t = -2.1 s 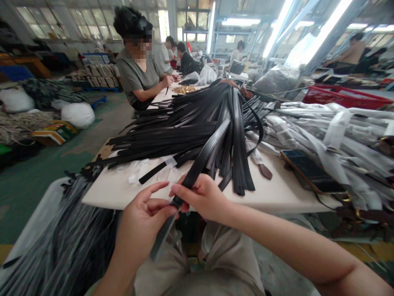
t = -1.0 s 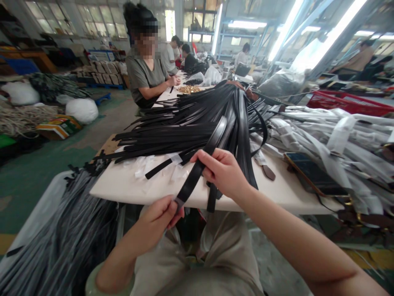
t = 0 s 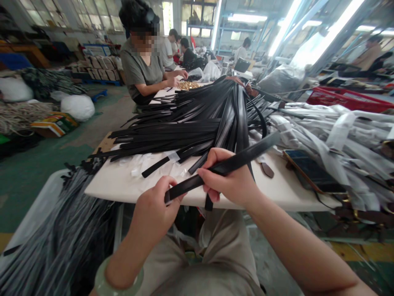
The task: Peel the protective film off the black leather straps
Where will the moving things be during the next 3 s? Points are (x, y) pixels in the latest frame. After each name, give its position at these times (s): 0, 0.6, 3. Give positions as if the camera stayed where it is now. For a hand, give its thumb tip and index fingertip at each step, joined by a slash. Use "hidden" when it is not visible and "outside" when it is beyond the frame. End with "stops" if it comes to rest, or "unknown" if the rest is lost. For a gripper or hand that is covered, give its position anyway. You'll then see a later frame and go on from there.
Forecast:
black leather strap: (225, 166) (251, 178) hidden
left hand: (182, 191)/(176, 185) (182, 198)/(186, 188) (113, 145)/(111, 138)
right hand: (196, 170)/(208, 171) (197, 193)/(214, 198) unknown

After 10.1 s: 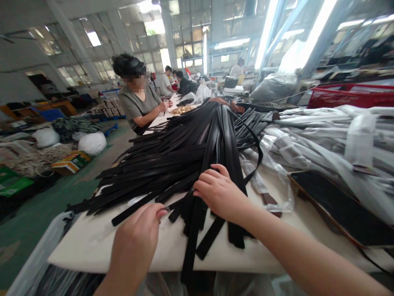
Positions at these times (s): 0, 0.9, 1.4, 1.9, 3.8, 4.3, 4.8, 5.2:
black leather strap: (183, 201) (181, 188) (175, 173) (180, 192) (180, 219) (175, 224) (174, 216) (168, 214)
clear plastic film sleeve: (165, 215) (145, 241) (139, 222) (139, 255) (79, 291) (61, 292) (158, 230) (143, 240)
left hand: (163, 211)/(167, 210) (171, 207)/(164, 212) (167, 175)/(160, 187) (169, 207)/(162, 221) unknown
right hand: (191, 195)/(196, 196) (189, 186)/(192, 189) (178, 169)/(180, 163) (186, 191)/(207, 193) (186, 215)/(187, 217) (179, 222)/(181, 224) (183, 217)/(188, 217) (186, 205)/(190, 209)

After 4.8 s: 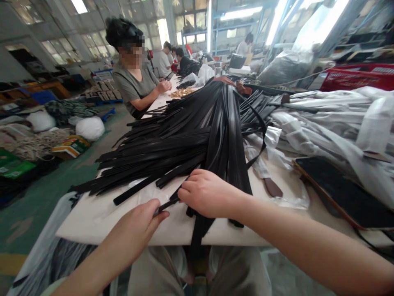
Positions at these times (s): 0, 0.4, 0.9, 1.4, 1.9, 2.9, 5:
black leather strap: (174, 198) (168, 196) (169, 197) (171, 190) hidden hidden hidden
clear plastic film sleeve: (158, 210) (143, 219) (156, 207) (158, 191) hidden hidden hidden
left hand: (165, 211)/(159, 220) (162, 215)/(150, 225) (168, 207)/(158, 216) (163, 195)/(152, 200) (176, 193)/(170, 196) unknown
right hand: (183, 199)/(188, 199) (186, 188)/(190, 192) (181, 190)/(187, 192) (179, 191)/(182, 187) (183, 191)/(181, 190) (181, 187)/(184, 180) (175, 219)/(176, 221)

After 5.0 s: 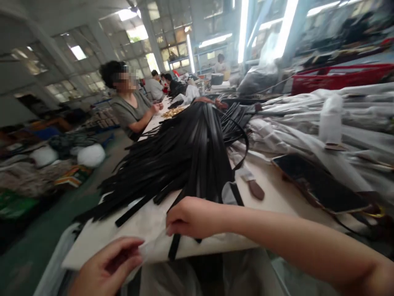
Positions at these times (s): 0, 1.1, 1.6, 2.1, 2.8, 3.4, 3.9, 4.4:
black leather strap: hidden (169, 208) (173, 207) (137, 230) (141, 246) (143, 251) (123, 254) (111, 244)
clear plastic film sleeve: (156, 243) outside outside (130, 286) (126, 279) (138, 271) outside outside
left hand: (135, 263)/(135, 255) (95, 288)/(110, 280) (102, 275)/(104, 273) (132, 262)/(131, 263) (132, 259)/(135, 262) (130, 260)/(138, 269) unknown
right hand: (169, 232)/(171, 234) outside (171, 196)/(166, 194) (143, 220)/(147, 218) (145, 245)/(155, 240) (146, 254)/(155, 239) (141, 240)/(148, 232) (94, 273)/(109, 264)

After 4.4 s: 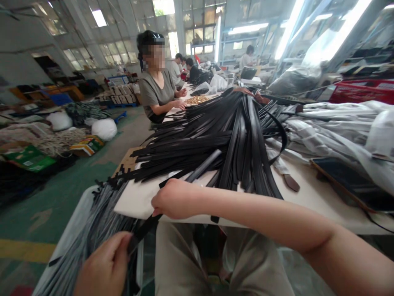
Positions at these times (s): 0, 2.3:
left hand: (124, 242)/(129, 243) (152, 197)/(148, 200)
right hand: (158, 213)/(165, 211) (178, 190)/(168, 172)

